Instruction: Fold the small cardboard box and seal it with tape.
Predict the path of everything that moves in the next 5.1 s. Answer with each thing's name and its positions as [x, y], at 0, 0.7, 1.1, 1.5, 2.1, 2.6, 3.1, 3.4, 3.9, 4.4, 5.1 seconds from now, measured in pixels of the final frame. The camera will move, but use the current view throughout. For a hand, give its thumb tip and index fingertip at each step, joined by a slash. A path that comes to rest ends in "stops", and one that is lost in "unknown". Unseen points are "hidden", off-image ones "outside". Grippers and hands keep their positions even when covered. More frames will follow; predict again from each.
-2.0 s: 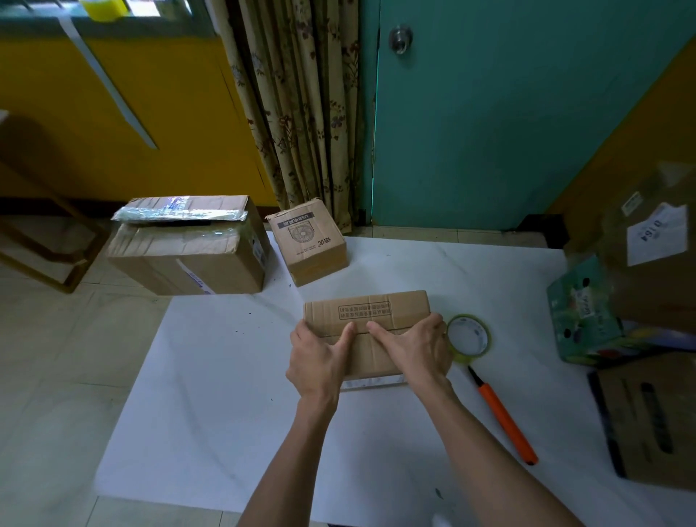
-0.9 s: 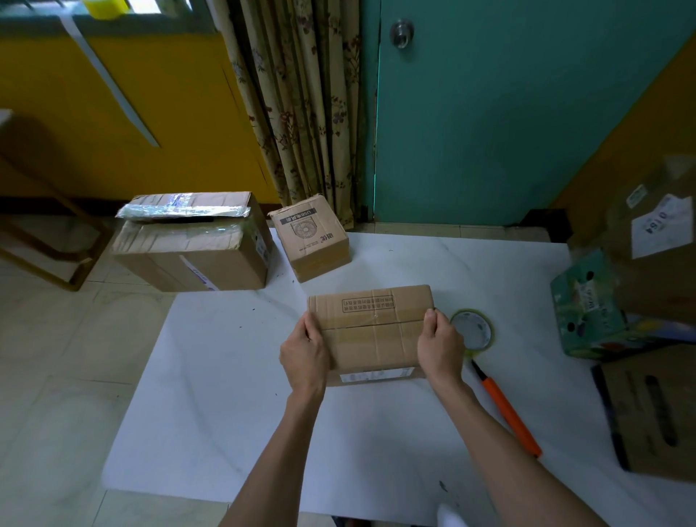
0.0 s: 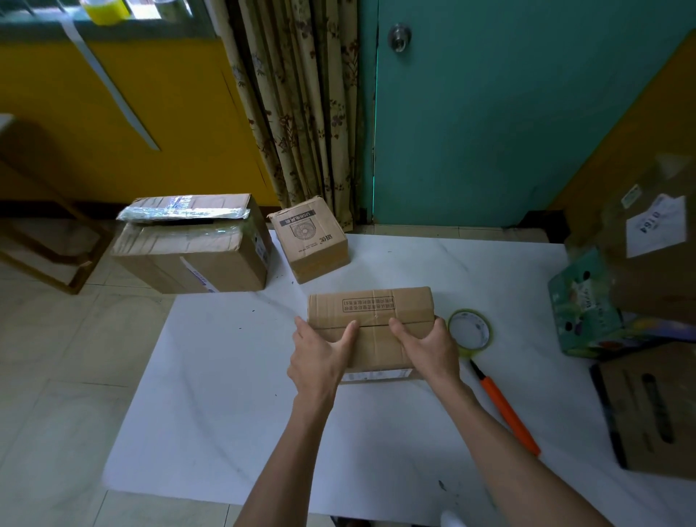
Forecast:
small cardboard box with yellowish tape and white label: [371, 332] [380, 324] [357, 335] [357, 329] [359, 329] [362, 324] [361, 323] [362, 325] [361, 323] [363, 325] [345, 332]
left hand: [351, 321]/[306, 322] [319, 324]/[323, 329] [305, 295]/[322, 308] [354, 298]/[306, 283] [359, 296]/[308, 289] [335, 292]/[316, 284] [313, 296]/[328, 311] [342, 287]/[319, 308] [304, 285]/[318, 322] [312, 292]/[326, 309] [273, 319]/[296, 337]
right hand: [392, 320]/[416, 323] [397, 295]/[403, 285] [358, 319]/[374, 292] [373, 301]/[387, 314] [382, 297]/[386, 320] [387, 295]/[392, 311] [405, 295]/[396, 317] [373, 292]/[395, 326] [397, 287]/[387, 306] [413, 293]/[397, 322] [363, 332]/[412, 312]

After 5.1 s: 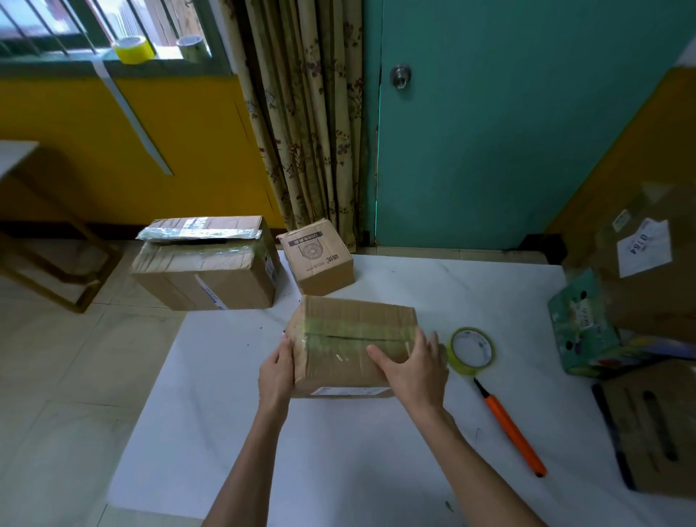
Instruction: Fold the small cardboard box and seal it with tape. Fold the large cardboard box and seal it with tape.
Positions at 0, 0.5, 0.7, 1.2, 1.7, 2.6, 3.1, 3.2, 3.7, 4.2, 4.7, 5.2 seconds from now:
small cardboard box with yellowish tape and white label: [352, 347] [355, 355] [353, 356] [350, 357] [386, 331] [663, 335] [656, 334] [657, 336] [671, 344] stops
large cardboard box with blue-and-white label: [207, 263] [207, 263] [207, 263] [207, 263] [207, 263] [207, 263] [207, 263] [207, 263] [207, 263] [207, 263] [232, 272] [251, 313]
left hand: [283, 334]/[304, 352] [338, 342]/[295, 332] [344, 338]/[283, 334] [279, 339]/[303, 351] [340, 315]/[368, 310] outside outside outside [475, 345]/[474, 347] [143, 270]/[141, 276] [145, 247]/[147, 255] [169, 300]/[169, 303]
right hand: [369, 347]/[416, 328] [369, 343]/[411, 342] [376, 334]/[406, 347] [421, 329]/[401, 356] [488, 334]/[490, 326] outside outside outside [660, 301]/[649, 296] [281, 273]/[280, 286] [249, 253]/[248, 263] [271, 297]/[269, 305]

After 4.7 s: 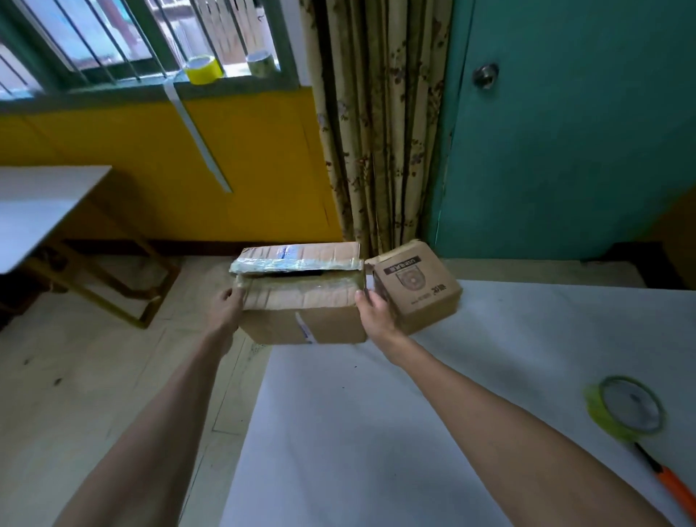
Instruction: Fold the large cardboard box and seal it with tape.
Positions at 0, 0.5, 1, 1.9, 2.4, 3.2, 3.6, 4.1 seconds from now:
large cardboard box with blue-and-white label: [301, 293] [327, 340] [477, 389] [487, 376] [493, 381] [499, 379] [503, 381] [507, 382]
left hand: [241, 282]/[238, 288] [278, 348]/[271, 347] [459, 436]/[464, 422] [470, 355]/[440, 331] [541, 362]/[520, 326] [494, 354]/[462, 318] [484, 353]/[450, 321] [532, 374]/[494, 328]
right hand: [358, 290]/[352, 298] [398, 347]/[390, 354] [626, 444]/[616, 434] [605, 379]/[624, 362] [552, 359]/[551, 318] [593, 350]/[617, 321] [599, 355]/[624, 333] [558, 378]/[565, 333]

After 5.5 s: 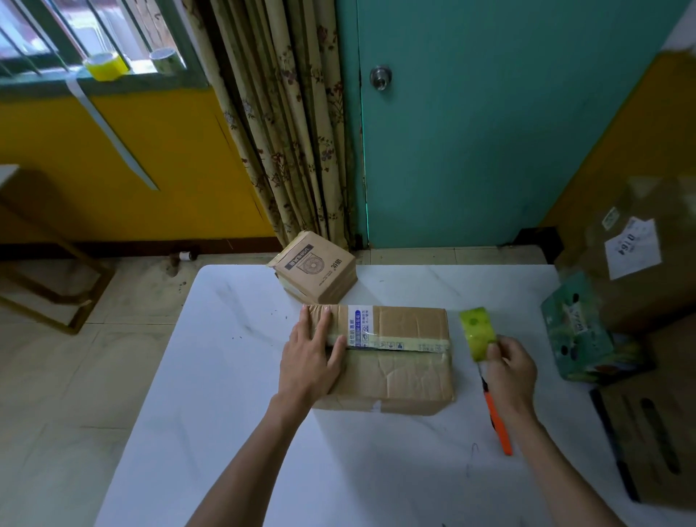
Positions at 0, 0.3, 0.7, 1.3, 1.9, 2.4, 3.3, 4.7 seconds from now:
yellow-green tape roll: [477, 332] [495, 317] [497, 326] [512, 329] [547, 317] [522, 347] [467, 313] [402, 315]
orange utility knife: [496, 414] [469, 376] [472, 371] [481, 368] [497, 399] [492, 470] [481, 472] [481, 472]
left hand: [343, 335]/[327, 304] [345, 337]/[328, 307] [349, 339]/[336, 312] [488, 375]/[483, 387] [483, 402]/[484, 420] [472, 409]/[475, 422] [448, 325]/[445, 302] [397, 298]/[404, 297]
right hand: [491, 349]/[483, 344] [507, 335]/[499, 329] [511, 353]/[508, 344] [520, 348]/[513, 344] [546, 336]/[544, 329] [528, 347]/[523, 345] [467, 321]/[469, 310] [413, 308]/[418, 293]

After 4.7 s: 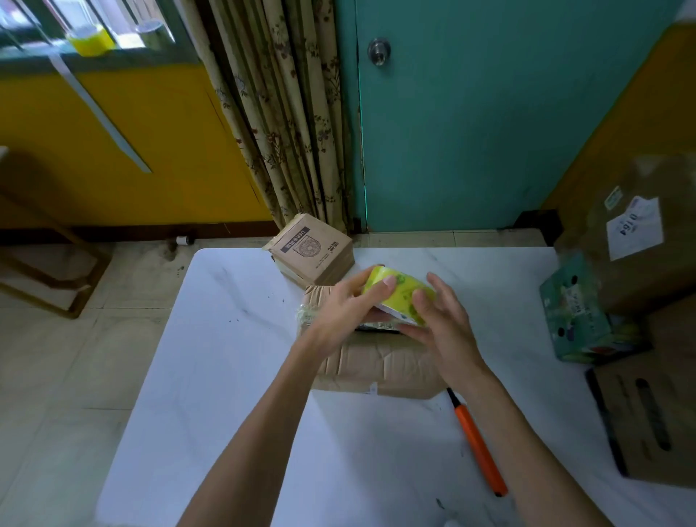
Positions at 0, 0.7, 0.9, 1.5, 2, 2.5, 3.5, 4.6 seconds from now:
yellow-green tape roll: [398, 296] [392, 309] [388, 309] [390, 313] [399, 322] stops
left hand: [393, 279]/[400, 278] [366, 289]/[377, 283] [358, 288]/[373, 292] [376, 299]/[385, 306] [377, 309]/[378, 312] [366, 342]/[366, 330] [360, 328]/[370, 332] [357, 326]/[362, 323]
right hand: [410, 289]/[415, 274] [395, 301]/[400, 286] [399, 296]/[405, 286] [402, 296]/[405, 286] [399, 304]/[406, 293] [404, 308]/[403, 296] stops

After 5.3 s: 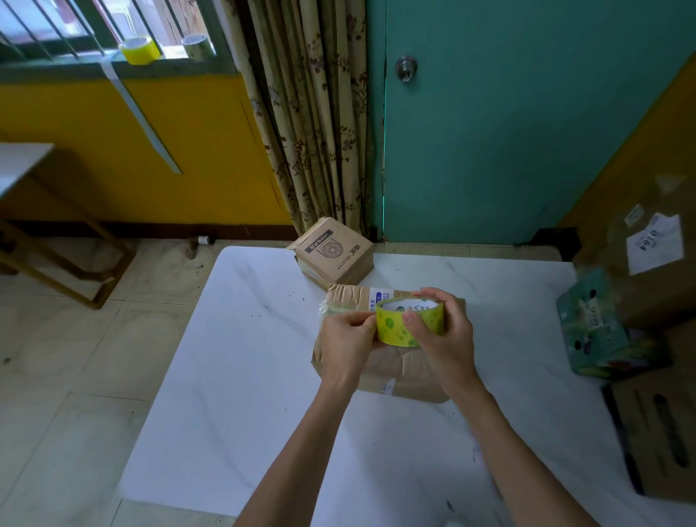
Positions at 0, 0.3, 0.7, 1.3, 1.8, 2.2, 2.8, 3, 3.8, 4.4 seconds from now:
yellow-green tape roll: [410, 322] [412, 322] [418, 314] [418, 317] [423, 311] [416, 313] stops
left hand: [377, 322]/[389, 317] [378, 326]/[390, 331] [382, 331]/[389, 332] [371, 323]/[374, 337] [388, 331]/[395, 331] [378, 330]/[382, 339] [382, 325]/[390, 323] [382, 325]/[389, 325] [382, 324]/[388, 325] [380, 325]/[384, 332]
right hand: [408, 312]/[418, 292] [413, 307]/[421, 294] [435, 292]/[423, 291] [431, 298]/[425, 295] [438, 288]/[422, 294] [428, 293]/[414, 293] [433, 287]/[415, 291] [428, 288]/[415, 291] [432, 284]/[413, 291] [424, 287]/[412, 290]

